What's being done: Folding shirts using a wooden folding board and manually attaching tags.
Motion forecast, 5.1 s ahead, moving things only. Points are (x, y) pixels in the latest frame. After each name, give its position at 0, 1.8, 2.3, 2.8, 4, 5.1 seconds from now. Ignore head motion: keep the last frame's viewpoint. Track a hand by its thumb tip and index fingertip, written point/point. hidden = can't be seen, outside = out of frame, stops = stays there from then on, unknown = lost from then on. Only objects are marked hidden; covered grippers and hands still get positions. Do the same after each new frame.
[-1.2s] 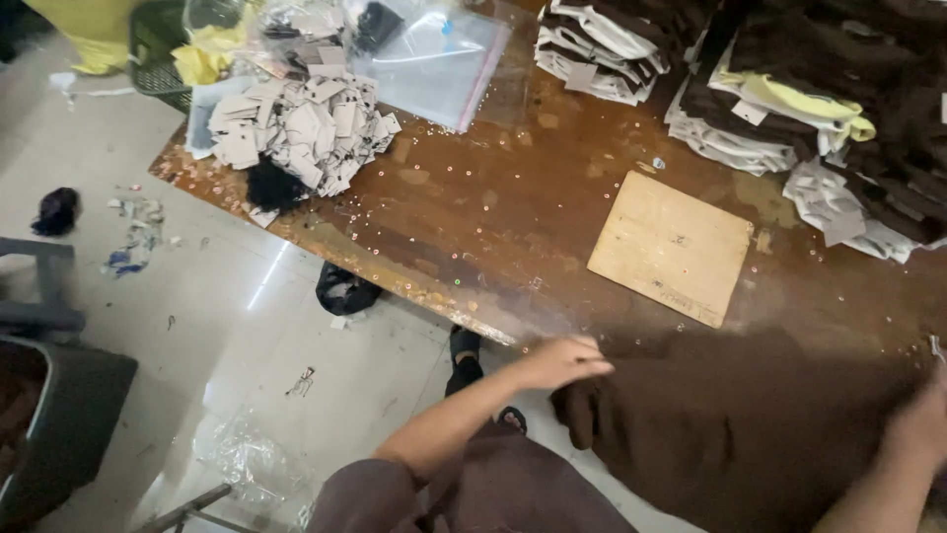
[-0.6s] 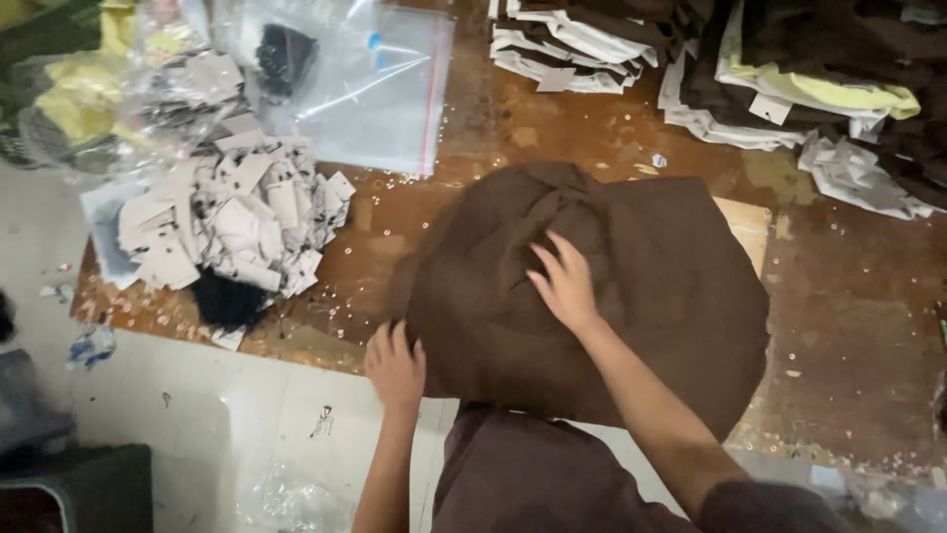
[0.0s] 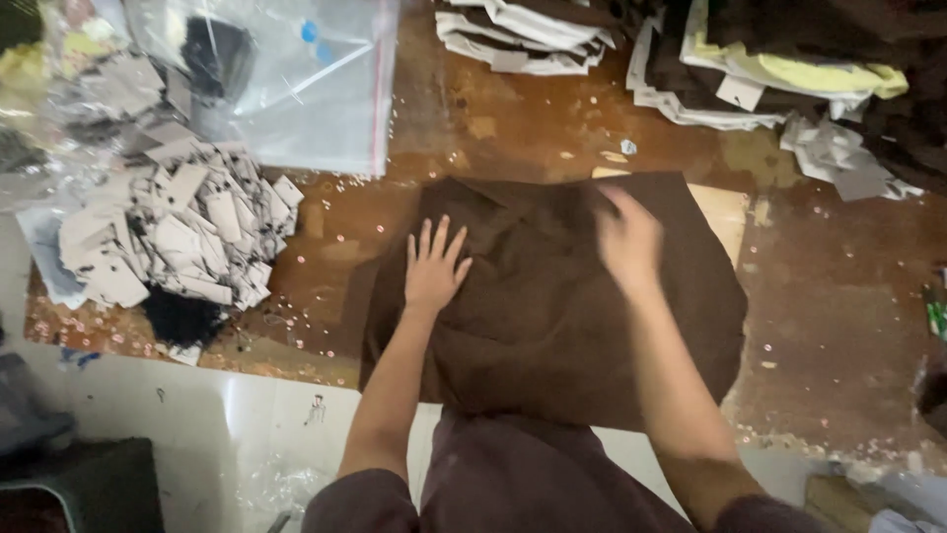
brown long-sleeved shirt: (562, 296) (565, 269) (576, 274) (582, 292) (573, 317) (562, 276)
wooden folding board: (719, 215) (762, 210) (603, 241) (468, 267) (412, 249) (412, 249)
left hand: (470, 261)/(463, 229) (617, 306)/(617, 272) (473, 292)/(469, 276) (317, 337)/(324, 320) (386, 432)/(383, 416) (346, 352)/(335, 343)
right hand: (599, 212)/(599, 189) (733, 267)/(777, 261) unknown

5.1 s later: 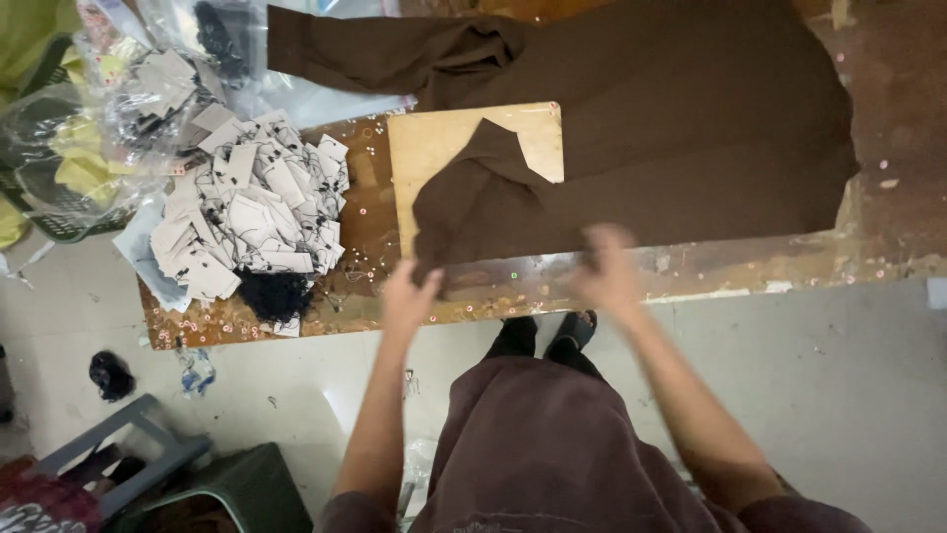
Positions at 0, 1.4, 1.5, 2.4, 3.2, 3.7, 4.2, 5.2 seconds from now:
brown long-sleeved shirt: (636, 141) (658, 110) (655, 103) (627, 176) (627, 184) (646, 185) (637, 191) (630, 192)
left hand: (440, 271)/(427, 268) outside outside (460, 187)/(458, 174) (463, 216)/(460, 205) (492, 197)/(493, 196) (498, 230)/(489, 214) (868, 270)/(863, 214)
right hand: (587, 274)/(599, 230) outside outside (639, 106)/(646, 90) (543, 370)/(535, 342) (528, 110)/(561, 76) (561, 180)/(571, 152) (850, 129)/(866, 90)

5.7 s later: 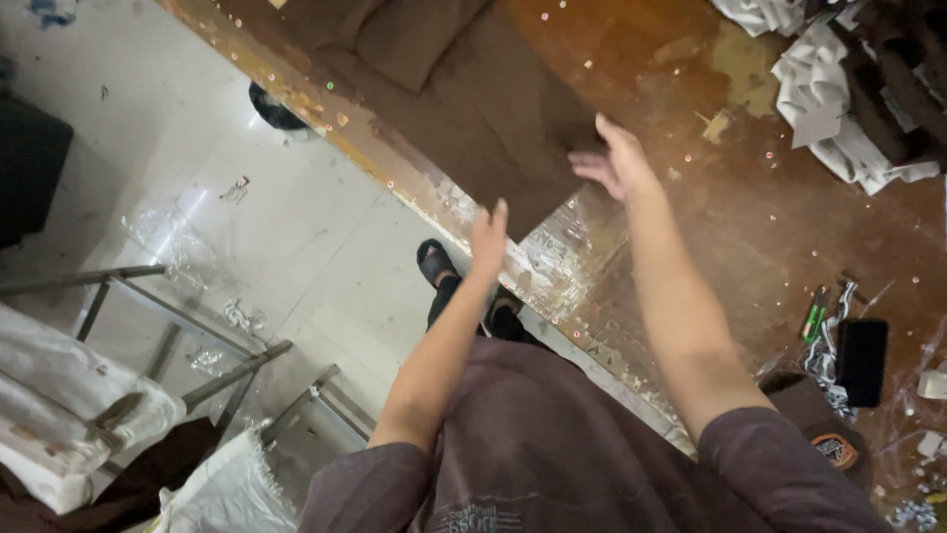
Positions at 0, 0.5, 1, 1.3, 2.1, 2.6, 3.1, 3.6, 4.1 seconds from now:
brown long-sleeved shirt: (466, 111) (456, 108) outside outside outside outside (379, 10) outside outside
wooden folding board: outside outside outside outside (406, 71) (427, 134) (545, 144) (625, 109) (625, 109)
left hand: (504, 207)/(498, 218) (497, 211)/(480, 198) (396, 78)/(409, 104) outside (258, 55)/(256, 43) (332, 103)/(319, 97) (373, 110)/(368, 113) (343, 77)/(342, 83) outside
right hand: (593, 125)/(601, 127) (574, 202)/(554, 173) (433, 10)/(438, 14) outside outside (452, 69)/(459, 74) (557, 186)/(561, 182) (459, 36)/(488, 6) outside

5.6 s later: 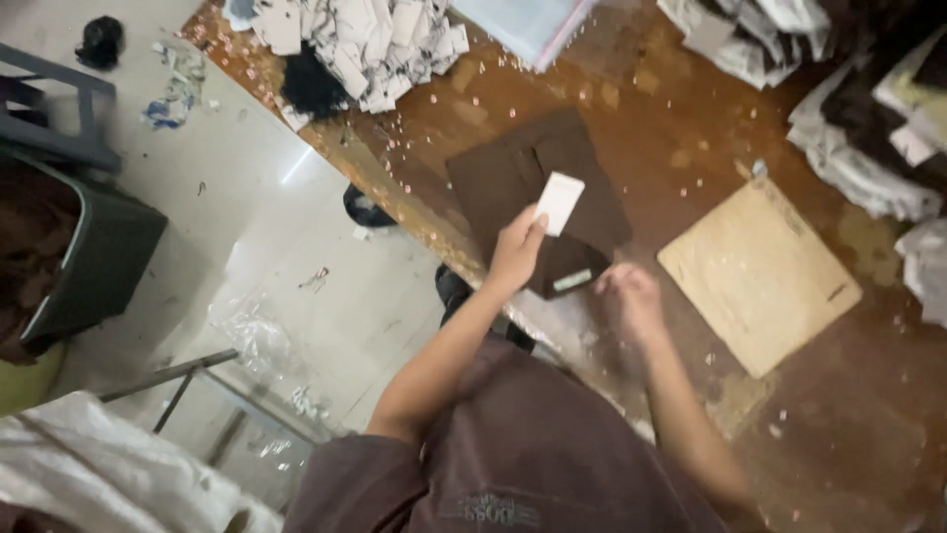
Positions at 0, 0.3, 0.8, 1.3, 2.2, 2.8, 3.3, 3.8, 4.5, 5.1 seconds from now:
brown long-sleeved shirt: (536, 192) (531, 193) (535, 195) (538, 197) (545, 206) stops
white paper hang tag: (559, 201) (613, 227) (646, 357) (621, 339) hidden hidden (587, 306) (581, 323) (569, 317) (574, 303)
left hand: (543, 211)/(547, 200) (558, 262)/(561, 250) (563, 285)/(559, 278) (562, 275)/(574, 266) (564, 237)/(560, 240) (576, 273)/(578, 245) (575, 288)/(587, 261) (577, 292)/(586, 258) (580, 283)/(582, 255) (526, 267)/(523, 251)
right hand: (614, 261)/(607, 265) (723, 261)/(719, 275) (576, 293)/(579, 288) (566, 275)/(561, 272) (584, 308)/(581, 305) (608, 295)/(605, 291) (597, 295)/(596, 292) (582, 287)/(583, 280) (578, 282)/(576, 276) (575, 314)/(590, 302)

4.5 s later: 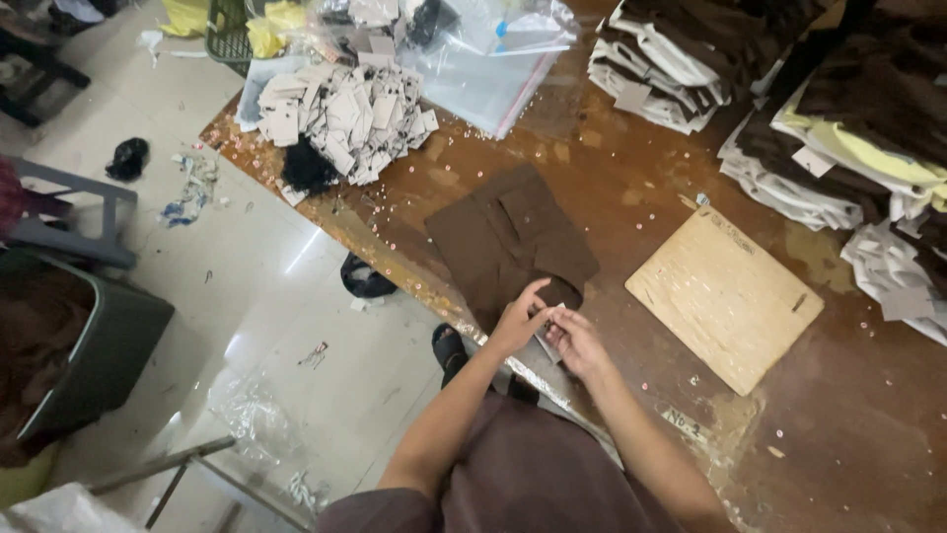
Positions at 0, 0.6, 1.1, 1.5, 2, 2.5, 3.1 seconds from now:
brown long-sleeved shirt: (511, 240) (513, 243) (501, 239) (514, 226) outside outside outside
white paper hang tag: (547, 346) (553, 336) (514, 265) (522, 239) outside outside outside
stack of folded brown and white shirts: (673, 56) (673, 56) (673, 56) (673, 56) (673, 56) (673, 56) (719, 27)
left hand: (549, 308)/(549, 284) (498, 296)/(495, 283) (485, 290)/(455, 282) (510, 239)/(497, 224) outside outside outside/(691, 8)
right hand: (555, 315)/(552, 310) (556, 346)/(570, 334) (541, 204)/(562, 193) (546, 218)/(552, 212) outside outside outside

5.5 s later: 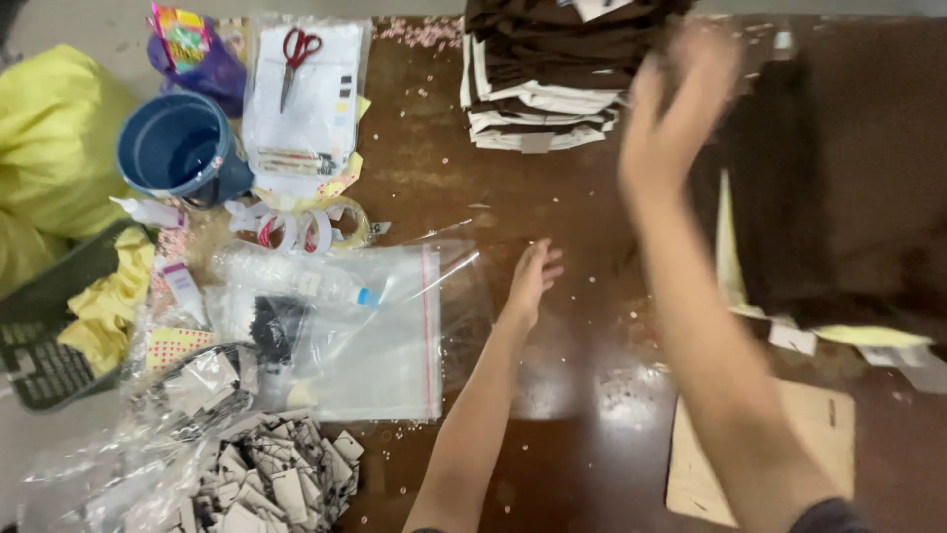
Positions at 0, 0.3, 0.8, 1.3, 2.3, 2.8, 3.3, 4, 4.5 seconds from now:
left hand: (543, 249)/(550, 246) (616, 490)/(618, 457) outside outside outside outside outside outside outside
right hand: (637, 129)/(659, 98) (615, 478)/(619, 456) outside outside outside outside outside outside outside

